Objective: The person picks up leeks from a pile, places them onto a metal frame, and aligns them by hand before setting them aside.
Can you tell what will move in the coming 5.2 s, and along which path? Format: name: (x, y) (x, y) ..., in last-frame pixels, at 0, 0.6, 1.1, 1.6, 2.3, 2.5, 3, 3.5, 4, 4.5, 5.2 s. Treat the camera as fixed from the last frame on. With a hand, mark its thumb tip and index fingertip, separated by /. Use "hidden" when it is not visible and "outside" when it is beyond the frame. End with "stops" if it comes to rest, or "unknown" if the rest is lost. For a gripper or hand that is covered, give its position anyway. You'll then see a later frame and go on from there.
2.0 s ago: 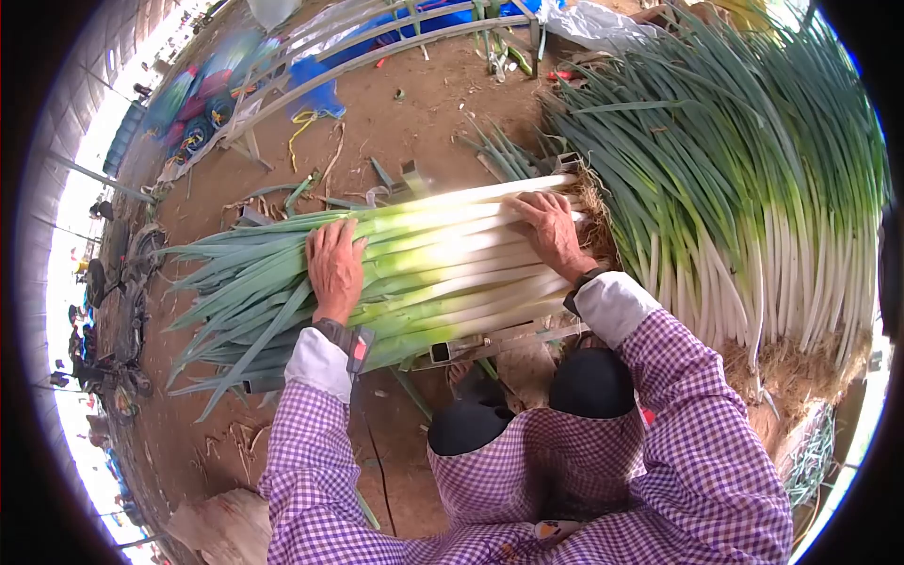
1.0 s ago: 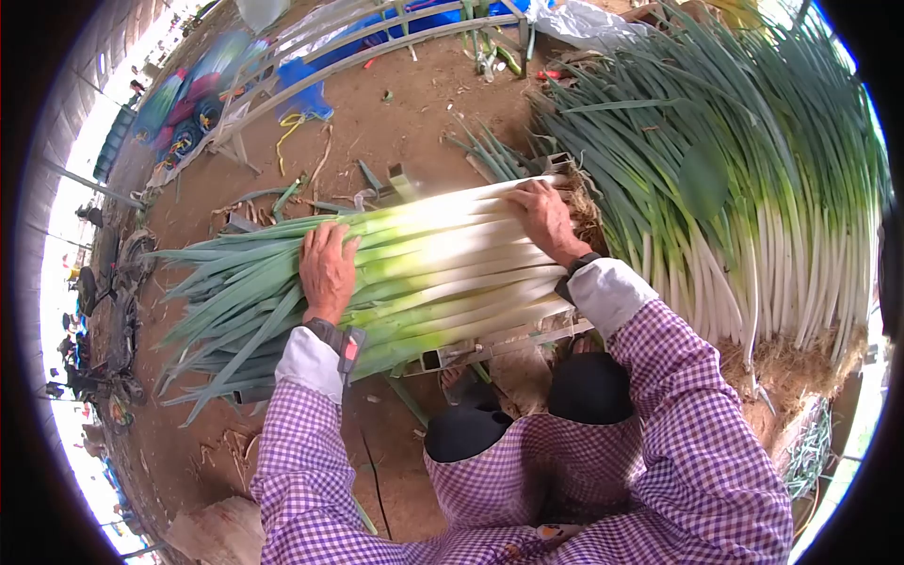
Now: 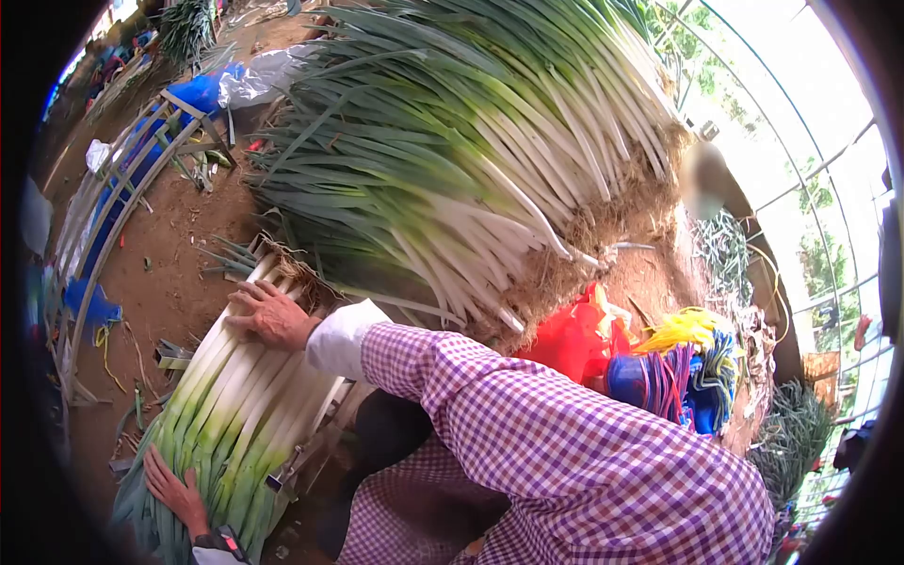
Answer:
bunch of long thick leeks: (463, 167) (463, 167) (456, 168) (419, 236) (425, 267) (428, 272) (430, 293) (454, 322) (507, 328) (490, 286) (209, 475)
left hand: (184, 468)/(148, 447) (180, 471)/(146, 446) (244, 404)/(203, 365) (503, 305)/(500, 305) (459, 321)/(460, 319) (505, 335)/(511, 331) (522, 342)/(527, 346) (502, 325)/(512, 319) (523, 318)/(519, 311) (548, 333)/(530, 306) (203, 514)/(195, 485)
right hand: (247, 335)/(226, 322) (536, 238)/(544, 206) (541, 255)/(553, 233) (523, 353)/(524, 351) (561, 346)/(561, 351) (551, 343)/(552, 351) (555, 361)/(547, 363) (614, 395)/(605, 402) (676, 429)/(661, 428) (666, 408)/(650, 401) (328, 377)/(312, 368)

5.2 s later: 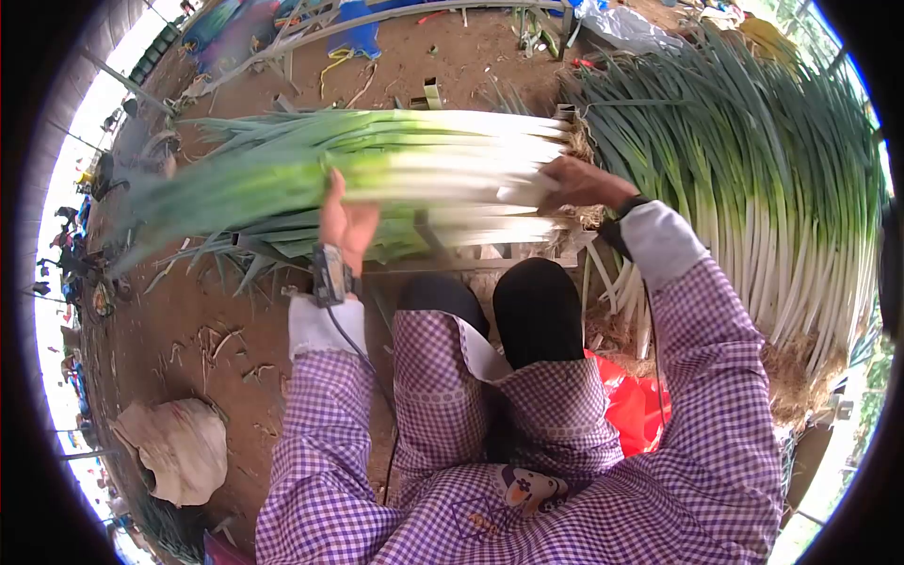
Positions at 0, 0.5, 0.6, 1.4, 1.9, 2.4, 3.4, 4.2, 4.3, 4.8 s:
bunch of long thick leeks: (353, 178) (373, 207) (382, 206) (366, 213) (354, 221) (356, 217) (347, 218) (354, 212) stops
dry tan leek leaf: hidden hidden hidden hidden hidden hidden (208, 233) (201, 260) (184, 277) hidden
left hand: (335, 172)/(355, 157) (383, 208)/(389, 203) (394, 219)/(397, 218) (371, 224)/(367, 195) (370, 225)/(368, 199) (360, 206)/(359, 185) (325, 210)/(318, 190) (188, 269)/(186, 273) (167, 311)/(167, 314) (244, 363)/(245, 365)
right hand: (545, 214)/(538, 199) (553, 225)/(546, 208) (555, 224)/(548, 206) (560, 218)/(555, 202) (559, 219)/(555, 203) (558, 203)/(552, 193) (521, 211)/(520, 200) stops

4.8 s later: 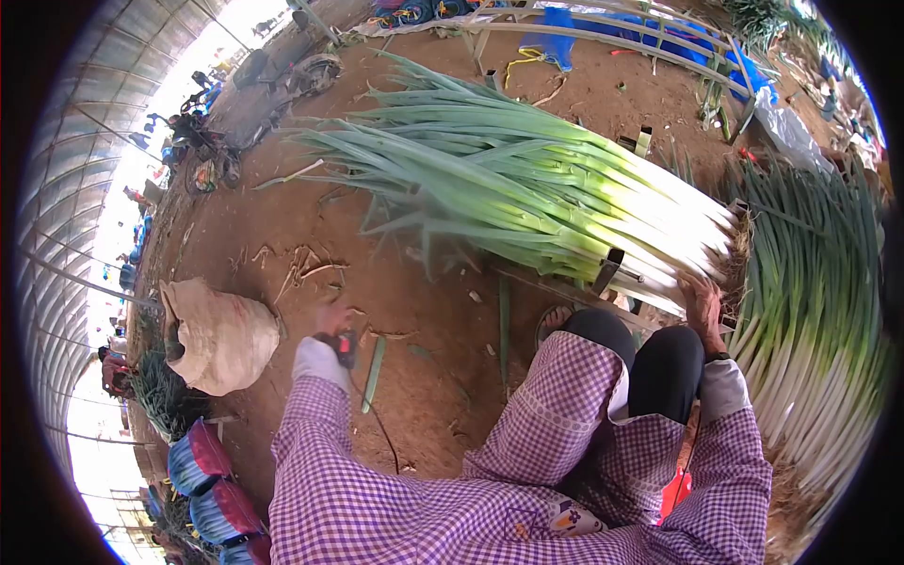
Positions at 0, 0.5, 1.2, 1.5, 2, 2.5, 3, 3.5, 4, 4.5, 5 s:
left hand: (346, 302)/(345, 303) (394, 196)/(394, 195) (410, 204)/(409, 197) (454, 218)/(449, 214) (572, 238)/(582, 213) (568, 235)/(579, 211) stops
right hand: (681, 284)/(682, 274) (681, 283)/(683, 274) (680, 284)/(681, 275) (680, 284)/(681, 275) (679, 288)/(681, 277) (711, 354)/(724, 332) (731, 397)/(746, 399) (739, 410)/(747, 406) (748, 404)/(753, 404) (728, 376)/(739, 375) (718, 373)/(732, 379)

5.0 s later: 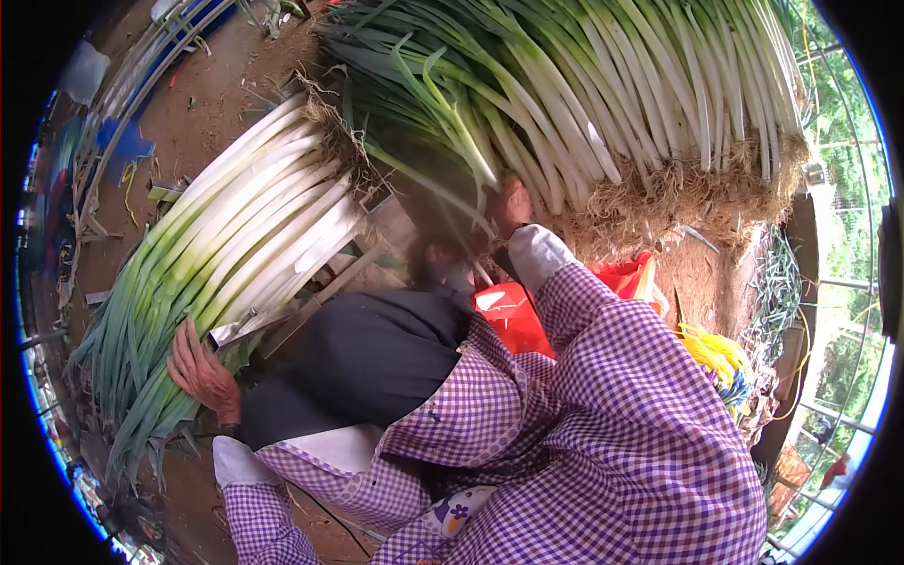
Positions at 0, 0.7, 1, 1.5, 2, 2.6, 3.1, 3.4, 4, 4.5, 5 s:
small bunch of leeks: (460, 137) (435, 135) (448, 148) (432, 177) (466, 173) (497, 182) (508, 233) (513, 241) (496, 237) (498, 243) (512, 249)
single slender leek: hidden hidden hidden hidden hidden hidden hidden (533, 264) (557, 313) (580, 223) hidden
left hand: (203, 344)/(185, 318) (202, 346)/(185, 318) (204, 345)/(186, 318) (205, 349)/(187, 317) (204, 340)/(186, 318) (216, 315)/(203, 258) (565, 241)/(556, 252) (541, 227)/(531, 230) (509, 205)/(519, 229) (486, 216)/(519, 238) (547, 235)/(538, 245)
right hand: (480, 192)/(502, 177) (451, 206)/(459, 199) (460, 224)/(469, 220) (472, 258)/(476, 255) (509, 264)/(511, 243) (554, 271)/(556, 250) (571, 339)/(570, 300) (619, 394)/(612, 360) (666, 362)/(656, 345) (635, 350)/(631, 340) (582, 370)/(582, 339)

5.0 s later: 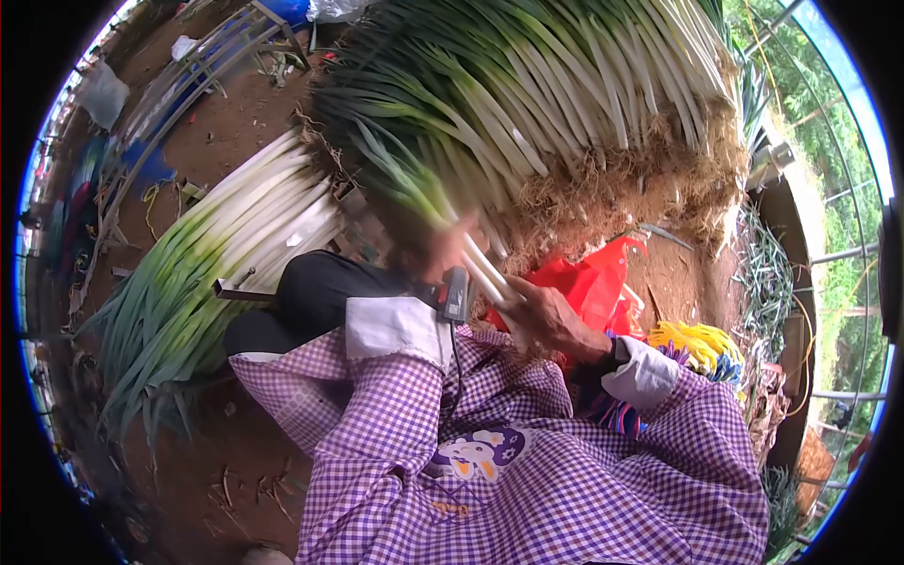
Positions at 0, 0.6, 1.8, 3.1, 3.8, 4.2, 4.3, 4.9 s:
small bunch of leeks: (435, 215) (454, 227) (143, 255) (180, 262) (196, 251) stops
left hand: (470, 210)/(469, 222) (431, 194)/(463, 191) (109, 296)/(111, 271) (182, 273)/(172, 264) (197, 285)/(175, 261) (203, 288)/(183, 263) (204, 286)/(185, 260) (208, 277)/(188, 259)
right hand: (502, 310)/(505, 287) (573, 364)/(569, 315) (267, 178)/(256, 174) (297, 192)/(284, 188) (298, 194)/(274, 188) (294, 217)/(277, 194) (287, 220)/(276, 196) (287, 206)/(288, 202)

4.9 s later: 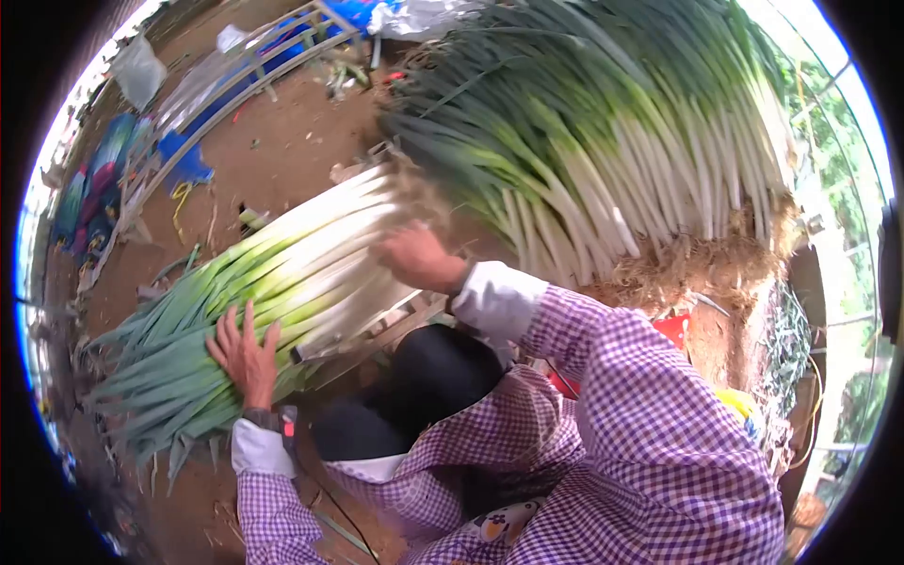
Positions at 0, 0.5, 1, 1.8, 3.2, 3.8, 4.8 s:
handful of leeks: hidden hidden hidden (724, 121) (695, 125) (694, 112) (167, 218)
right hand: (378, 262)/(378, 256) (394, 234)/(398, 232) (404, 242)/(404, 236) (729, 197)/(739, 184) (697, 184)/(709, 169) (701, 175)/(702, 165) (280, 244)/(239, 205)

